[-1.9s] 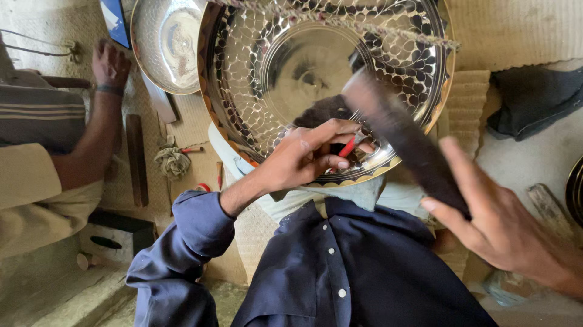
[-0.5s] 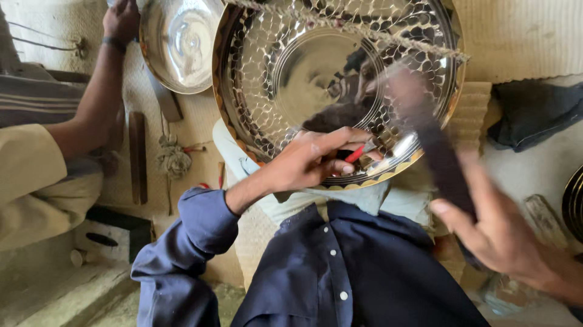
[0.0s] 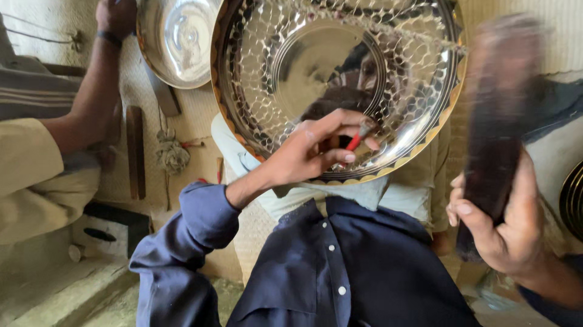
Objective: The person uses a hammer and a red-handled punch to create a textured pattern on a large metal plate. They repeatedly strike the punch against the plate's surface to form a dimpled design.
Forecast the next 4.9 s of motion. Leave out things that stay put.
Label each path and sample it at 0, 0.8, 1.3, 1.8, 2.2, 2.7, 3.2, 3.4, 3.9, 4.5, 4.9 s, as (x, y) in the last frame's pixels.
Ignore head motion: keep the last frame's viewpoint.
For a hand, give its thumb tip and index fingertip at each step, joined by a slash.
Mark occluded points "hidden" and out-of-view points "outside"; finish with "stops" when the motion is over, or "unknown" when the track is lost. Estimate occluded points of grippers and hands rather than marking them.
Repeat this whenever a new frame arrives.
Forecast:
red-handled punch: (357, 139) (369, 149) (368, 152) (370, 151) (368, 152) (362, 146) (360, 134) (362, 142) stops
dark wooden mallet stick: (496, 136) (434, 159) (438, 154) (465, 150) (429, 146) (429, 142) (510, 129) (529, 139) (426, 144) (498, 109) (446, 130)
left hand: (353, 156)/(371, 118) (338, 155)/(385, 134) (336, 155)/(387, 132) (340, 157)/(387, 135) (334, 155)/(388, 136) (345, 151)/(381, 127) (356, 155)/(371, 115) (355, 159)/(374, 124) (359, 160)/(362, 134) (358, 160)/(379, 125) (345, 152)/(386, 125)
right hand: (464, 200)/(495, 140) (445, 216)/(473, 165) (441, 205)/(467, 155) (451, 200)/(468, 160) (444, 210)/(470, 164) (440, 202)/(467, 153) (432, 169)/(471, 142) (453, 176)/(489, 159) (461, 182)/(489, 148) (461, 175)/(490, 122) (462, 172)/(482, 125)

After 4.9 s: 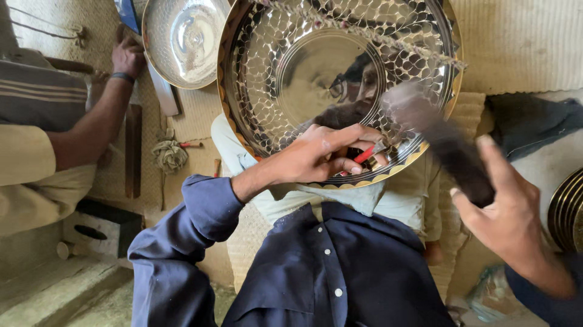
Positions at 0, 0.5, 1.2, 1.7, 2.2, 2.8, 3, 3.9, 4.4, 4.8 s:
red-handled punch: (367, 153) (368, 154) (364, 139) (335, 135) (342, 147) (348, 144) (349, 143) (354, 143) stops
dark wooden mallet stick: (443, 145) (484, 130) (505, 179) (523, 119) (414, 133) (409, 126) (416, 107) (415, 111) (415, 131) (457, 82)
left hand: (348, 160)/(388, 136) (354, 163)/(380, 136) (362, 158)/(373, 120) (343, 148)/(331, 117) (349, 156)/(338, 128) (354, 155)/(349, 128) (355, 157)/(351, 127) (359, 157)/(356, 127) (359, 157)/(354, 131) (359, 156)/(357, 124)
right hand: (456, 186)/(477, 142) (463, 189)/(486, 139) (421, 175)/(472, 159) (448, 176)/(483, 165) (463, 173)/(451, 114) (489, 161)/(438, 117) (471, 149)/(445, 88) (479, 158)/(454, 100) (485, 164)/(446, 106) (478, 155)/(453, 88)

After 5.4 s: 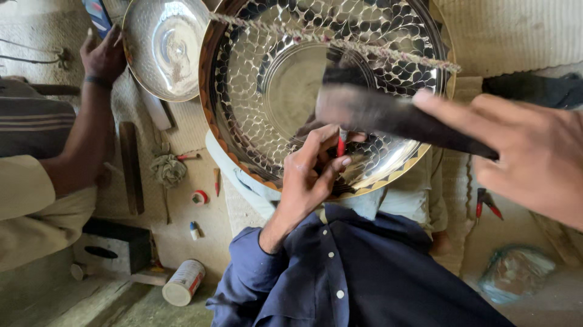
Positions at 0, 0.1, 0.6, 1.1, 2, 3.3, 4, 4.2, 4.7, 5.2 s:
red-handled punch: (342, 144) (343, 142) (343, 144) (328, 145) (355, 133) (360, 133) stops
dark wooden mallet stick: (403, 118) (430, 75) (400, 114) (404, 113) (524, 166) (543, 150) (529, 88) (440, 87) (412, 102) (437, 90)
left hand: (348, 156)/(342, 123) (346, 158)/(338, 128) (349, 159)/(344, 127) (337, 154)/(328, 127) (353, 150)/(362, 112) (359, 151)/(367, 112) (364, 152)/(367, 112) (361, 152)/(366, 113) (363, 152)/(365, 114) (359, 149)/(365, 109)
right hand: (483, 144)/(433, 101) (478, 148)/(442, 87) (475, 145)/(439, 92) (489, 148)/(442, 99) (474, 171)/(535, 145) (496, 146)/(508, 144) (452, 139)/(508, 88) (458, 138)/(464, 100) (466, 145)/(465, 98) (466, 136)/(470, 98)

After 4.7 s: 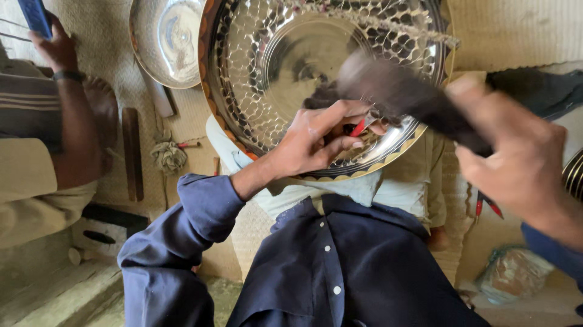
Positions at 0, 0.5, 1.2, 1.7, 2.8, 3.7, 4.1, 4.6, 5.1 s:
red-handled punch: (362, 125) (361, 125) (358, 127) (354, 120) (356, 119) (360, 120) (357, 119) (356, 119) (346, 89)
dark wooden mallet stick: (414, 98) (440, 89) (443, 98) (489, 95) (408, 94) (410, 88) (524, 77) (423, 87) (504, 126)
left hand: (364, 146)/(368, 106) (360, 143)/(369, 102) (356, 142)/(366, 104) (352, 134)/(356, 104) (355, 135)/(363, 103) (358, 136)/(364, 99) (355, 135)/(358, 103) (358, 133)/(361, 97) (351, 110)/(347, 74)
right hand: (466, 144)/(467, 96) (465, 136)/(472, 96) (466, 148)/(486, 94) (481, 140)/(529, 102) (479, 128)/(447, 88) (486, 131)/(453, 95) (472, 130)/(483, 111) (490, 136)/(474, 94) (423, 152)/(488, 134)

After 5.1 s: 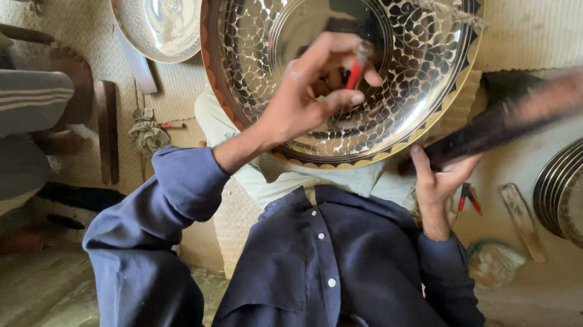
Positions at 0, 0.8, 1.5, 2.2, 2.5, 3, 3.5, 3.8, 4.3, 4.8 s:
red-handled punch: (356, 71) (378, 95) (379, 101) (374, 101) (379, 96) (379, 99) (372, 89) (359, 75) (362, 89) (362, 99)
dark wooden mallet stick: (501, 123) (541, 162) (434, 74) (421, 79) (455, 61) (492, 68) (557, 75) (565, 97) (551, 126) (543, 85)
left hand: (359, 95)/(360, 53) (371, 115)/(385, 72) (369, 116)/(388, 79) (364, 118)/(382, 83) (370, 114)/(392, 70) (369, 113)/(392, 74) (369, 109)/(384, 66) (363, 98)/(362, 58) (357, 108)/(366, 69) (357, 112)/(376, 80)
right hand: (419, 146)/(484, 130) (525, 145)/(536, 142) (486, 130)/(506, 78) (482, 120)/(490, 80) (475, 122)/(504, 67) (470, 120)/(488, 84) (498, 121)/(520, 104) (509, 124)/(519, 125) (508, 120)/(525, 115) (495, 130)/(551, 98)

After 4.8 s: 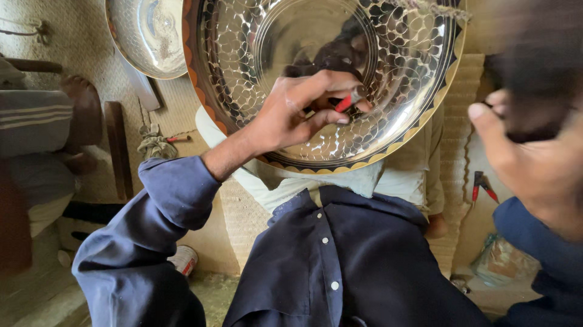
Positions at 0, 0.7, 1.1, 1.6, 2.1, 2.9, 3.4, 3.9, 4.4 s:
large patterned metal plate: (322, 48) (322, 48) (322, 48) (322, 48) (322, 48) (322, 48) (322, 48) (335, 65) (341, 60)
red-handled punch: (347, 102) (349, 101) (347, 97) (346, 96) (344, 103) (348, 102) (246, 75) (187, 160) (301, 92)
dark wooden mallet stick: (537, 68) (434, 79) (536, 106) (466, 64) (404, 84) (532, 82) (540, 132) (523, 151) (521, 96)
left hand: (345, 115)/(358, 82) (343, 116)/(358, 81) (339, 110)/(355, 76) (340, 108)/(355, 75) (336, 111)/(356, 88) (340, 119)/(359, 86) (277, 91)/(240, 62) (215, 152)/(174, 154) (327, 107)/(291, 83)
right hand: (492, 119)/(547, 82) (467, 110)/(442, 71) (472, 112)/(488, 98) (464, 104)/(489, 46) (468, 104)/(453, 63) (470, 112)/(503, 78) (463, 136)/(575, 110) (423, 146)/(472, 124) (434, 140)/(479, 105)

